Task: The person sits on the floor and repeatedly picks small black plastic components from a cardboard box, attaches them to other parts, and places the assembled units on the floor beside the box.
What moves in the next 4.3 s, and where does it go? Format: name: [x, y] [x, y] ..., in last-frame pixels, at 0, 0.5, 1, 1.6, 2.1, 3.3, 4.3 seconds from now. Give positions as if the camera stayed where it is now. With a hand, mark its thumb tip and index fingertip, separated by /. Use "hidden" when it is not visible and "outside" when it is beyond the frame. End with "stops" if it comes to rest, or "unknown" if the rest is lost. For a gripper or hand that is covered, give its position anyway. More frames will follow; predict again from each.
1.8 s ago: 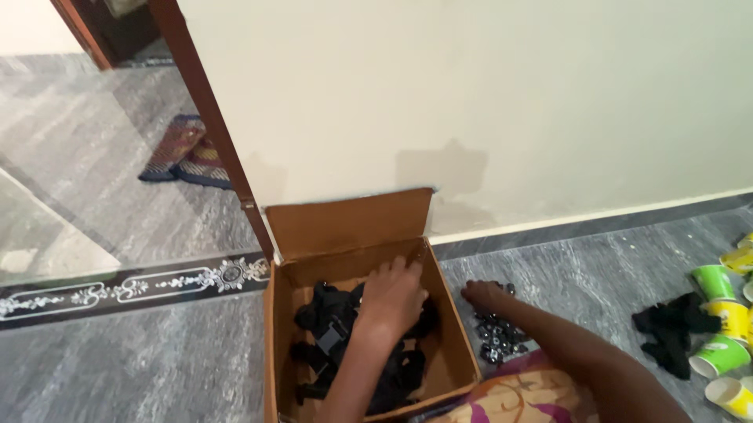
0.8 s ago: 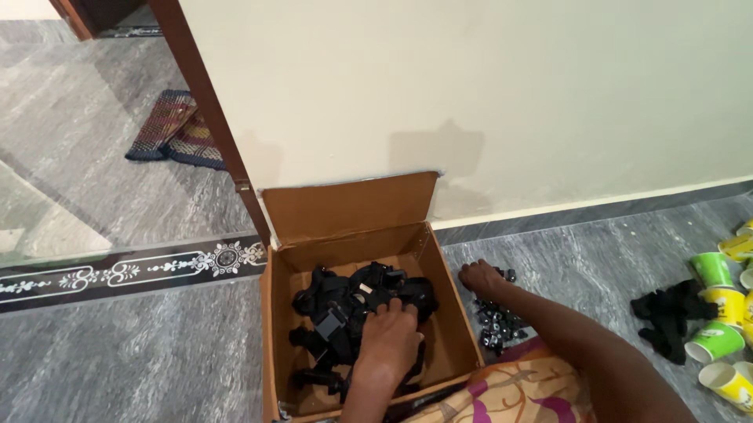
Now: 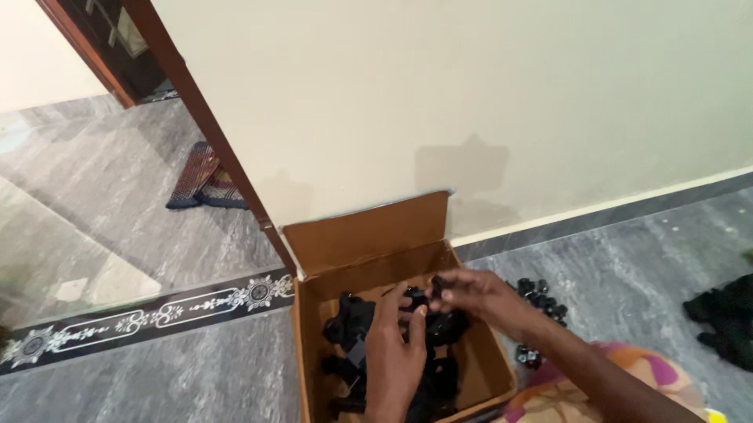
small black plastic clip: [437, 288] [440, 304] [429, 295] stops
left hand: [419, 307]/[406, 286] [429, 312]/[432, 300] [422, 301]/[424, 303] [420, 304]/[419, 291] [415, 306]/[413, 294] [420, 304]/[420, 301] [423, 304]/[424, 305]
right hand: [448, 293]/[432, 286] [455, 295]/[441, 301] [450, 292]/[432, 287] [442, 315]/[433, 296] [442, 317]/[435, 297] [444, 309]/[436, 285] [447, 309]/[437, 301]

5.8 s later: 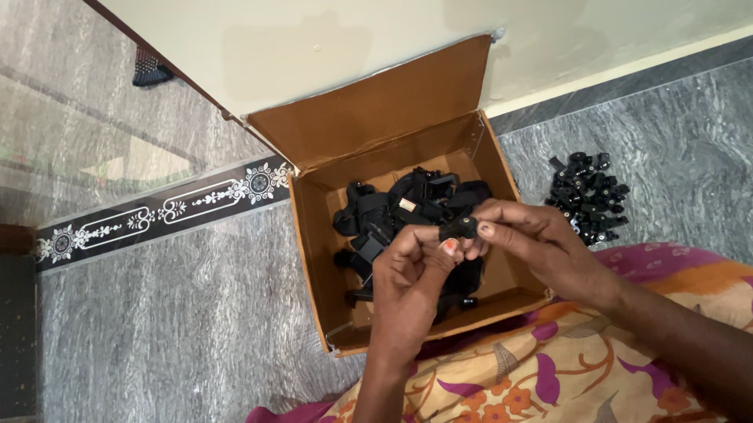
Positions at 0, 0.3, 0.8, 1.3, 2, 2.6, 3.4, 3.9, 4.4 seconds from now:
left hand: [456, 241]/[458, 242] [450, 238]/[455, 238] [450, 235]/[463, 230] [443, 230]/[452, 225] [455, 237]/[462, 229] [461, 237]/[465, 225] [454, 235]/[460, 227] [448, 231]/[457, 228] [444, 230]/[451, 227]
right hand: [488, 230]/[467, 239] [486, 229]/[464, 239] [483, 230]/[466, 244] [479, 243]/[479, 225] [485, 231]/[468, 211] [491, 225]/[465, 217] [478, 238]/[467, 205] [486, 222]/[466, 199] [482, 223]/[466, 199]

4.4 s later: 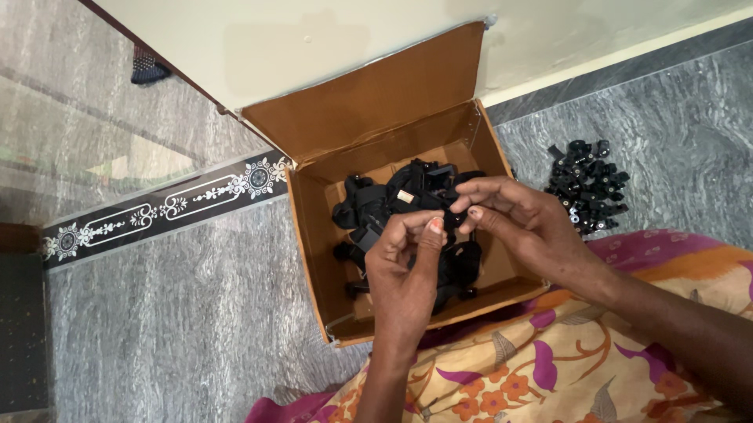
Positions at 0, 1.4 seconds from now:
left hand: [438, 222]/[445, 220] [498, 215]/[498, 210]
right hand: [476, 215]/[461, 191] [558, 144]/[561, 145]

